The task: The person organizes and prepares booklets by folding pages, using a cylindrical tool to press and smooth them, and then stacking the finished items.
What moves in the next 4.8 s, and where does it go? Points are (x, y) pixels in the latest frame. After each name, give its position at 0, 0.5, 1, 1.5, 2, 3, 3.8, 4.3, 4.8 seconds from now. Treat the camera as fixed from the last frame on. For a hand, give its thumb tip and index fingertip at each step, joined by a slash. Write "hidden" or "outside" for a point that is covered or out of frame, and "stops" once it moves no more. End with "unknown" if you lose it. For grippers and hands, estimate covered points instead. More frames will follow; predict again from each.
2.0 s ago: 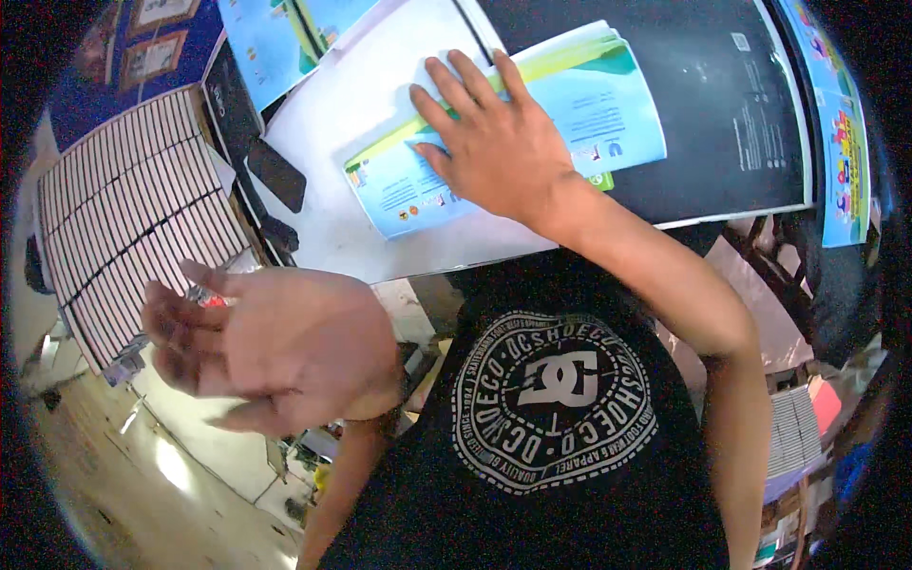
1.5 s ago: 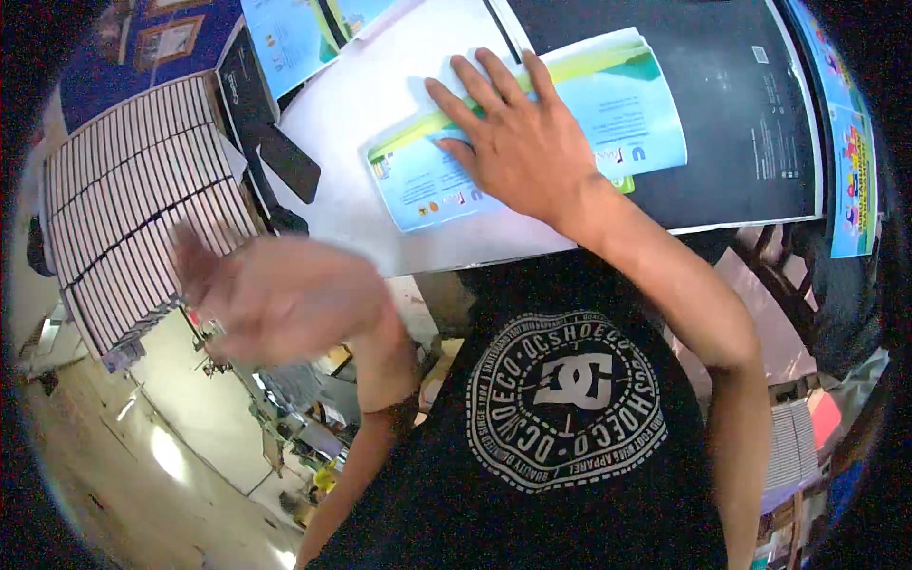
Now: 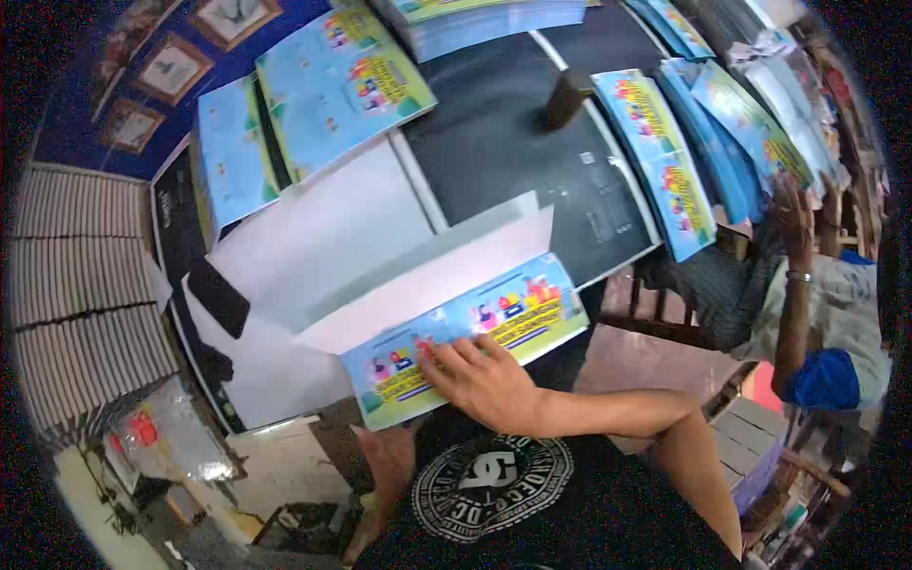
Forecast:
stack of booklet sheets with blue printed cover: (449, 311) (439, 271) (384, 277) (351, 232) (368, 212) (421, 220) (369, 231) (382, 241) (376, 234)
left hand: (364, 401)/(387, 380) (326, 351)/(324, 333) (209, 313)/(202, 278) (365, 273)/(351, 255) (374, 266)/(350, 237) (308, 238)/(322, 239) (308, 248)/(309, 270) (311, 252)/(311, 274) (313, 249)/(305, 259)
right hand: (456, 384)/(429, 346) (512, 264)/(533, 151) (467, 242)/(450, 218) (438, 372)/(487, 231) (479, 271)/(494, 213) (541, 296)/(468, 272) (489, 271)/(484, 235) (496, 282)/(495, 232) (500, 269)/(504, 219)

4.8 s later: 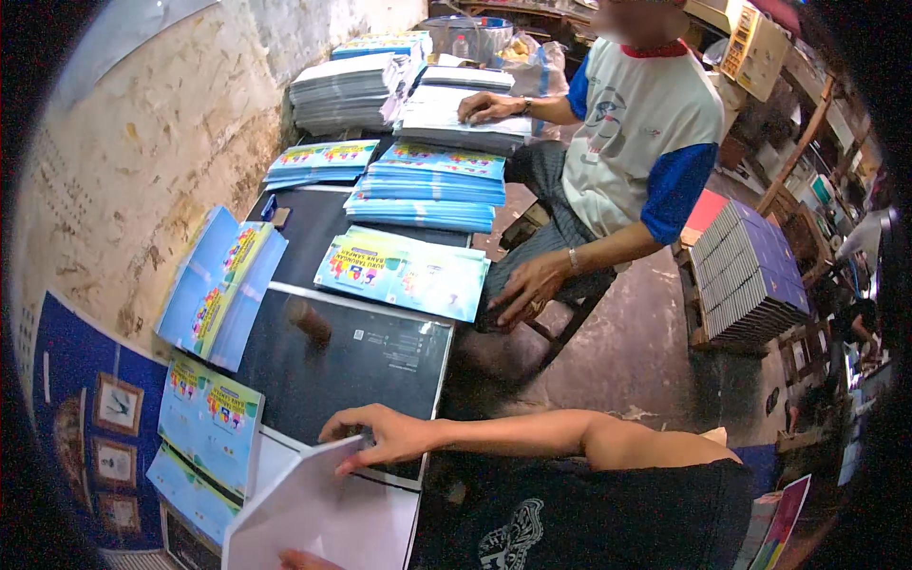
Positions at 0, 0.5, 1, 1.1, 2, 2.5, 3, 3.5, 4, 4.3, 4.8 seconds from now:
stack of booklet sheets with blue printed cover: (295, 506) (303, 509) (291, 489) (290, 486) (312, 492) (346, 461) (329, 469) (313, 468) (329, 473) (330, 478) (350, 488)
left hand: (284, 538)/(292, 547) outside (273, 500)/(230, 492) (261, 502)/(232, 504) outside/(273, 561) (311, 512)/(304, 504) (308, 541)/(296, 540) (299, 545)/(289, 547) (316, 546)/(301, 547) (316, 554)/(300, 556) (325, 550)/(305, 549)
right hand: (345, 474)/(328, 445) (354, 460)/(348, 446) (355, 459)/(351, 448) (356, 456)/(351, 445) (365, 423)/(332, 413) (367, 420)/(370, 414) (362, 417)/(358, 410) (351, 427)/(341, 419) (370, 428)/(362, 420) (368, 430)/(357, 422) unknown

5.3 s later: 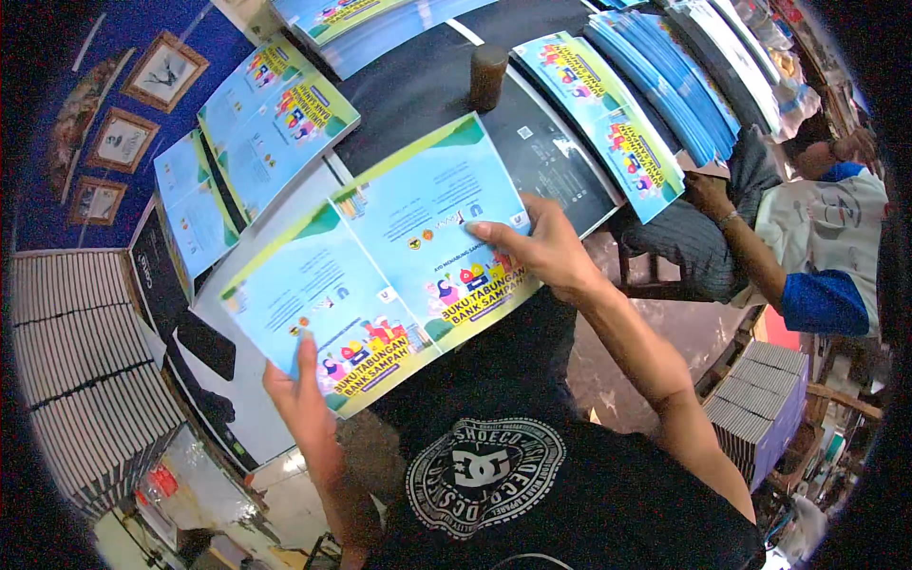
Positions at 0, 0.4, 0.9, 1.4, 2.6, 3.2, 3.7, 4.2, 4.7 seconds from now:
stack of booklet sheets with blue printed cover: (382, 271) (395, 320) (397, 324) stops
left hand: (304, 338)/(302, 324) (329, 361)/(328, 351) (345, 393)/(327, 386) (381, 440)/(347, 418) (384, 444)/(356, 427) (378, 444)/(348, 425) (377, 441)/(348, 422) (376, 435)/(350, 418) (351, 422)/(364, 428)
right hand: (477, 234)/(477, 224) (537, 330)/(555, 264) (522, 355)/(532, 297) (533, 351)/(531, 296) (547, 317)/(522, 285) (550, 341)/(538, 302) (552, 340)/(538, 304) (551, 342)/(537, 304) (519, 298)/(488, 289)

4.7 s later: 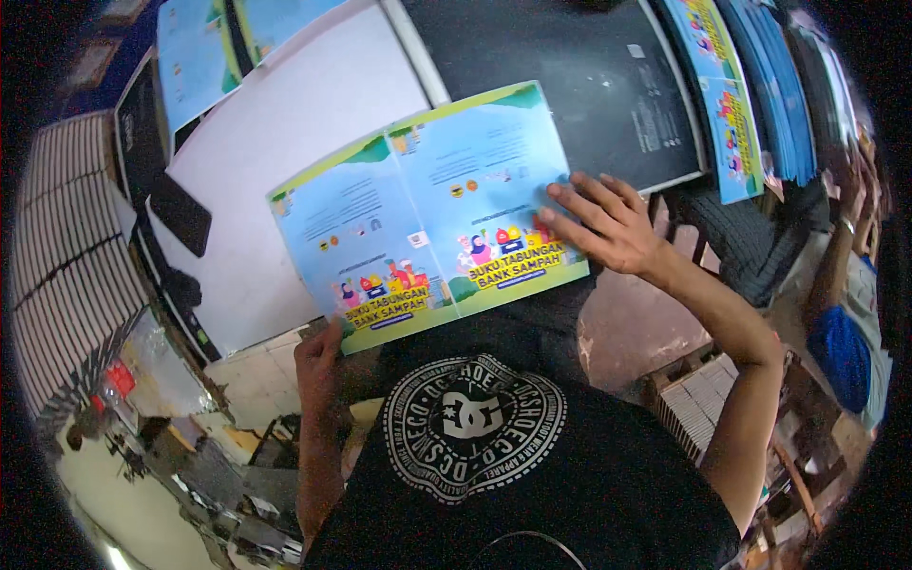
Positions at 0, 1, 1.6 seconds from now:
stack of booklet sheets with blue printed cover: (422, 222) (438, 226) (426, 200)
left hand: (335, 324)/(349, 332) (342, 300)/(320, 270) (321, 264)/(316, 252)
right hand: (574, 230)/(547, 209) (579, 213)/(560, 189) (572, 188)/(568, 170)

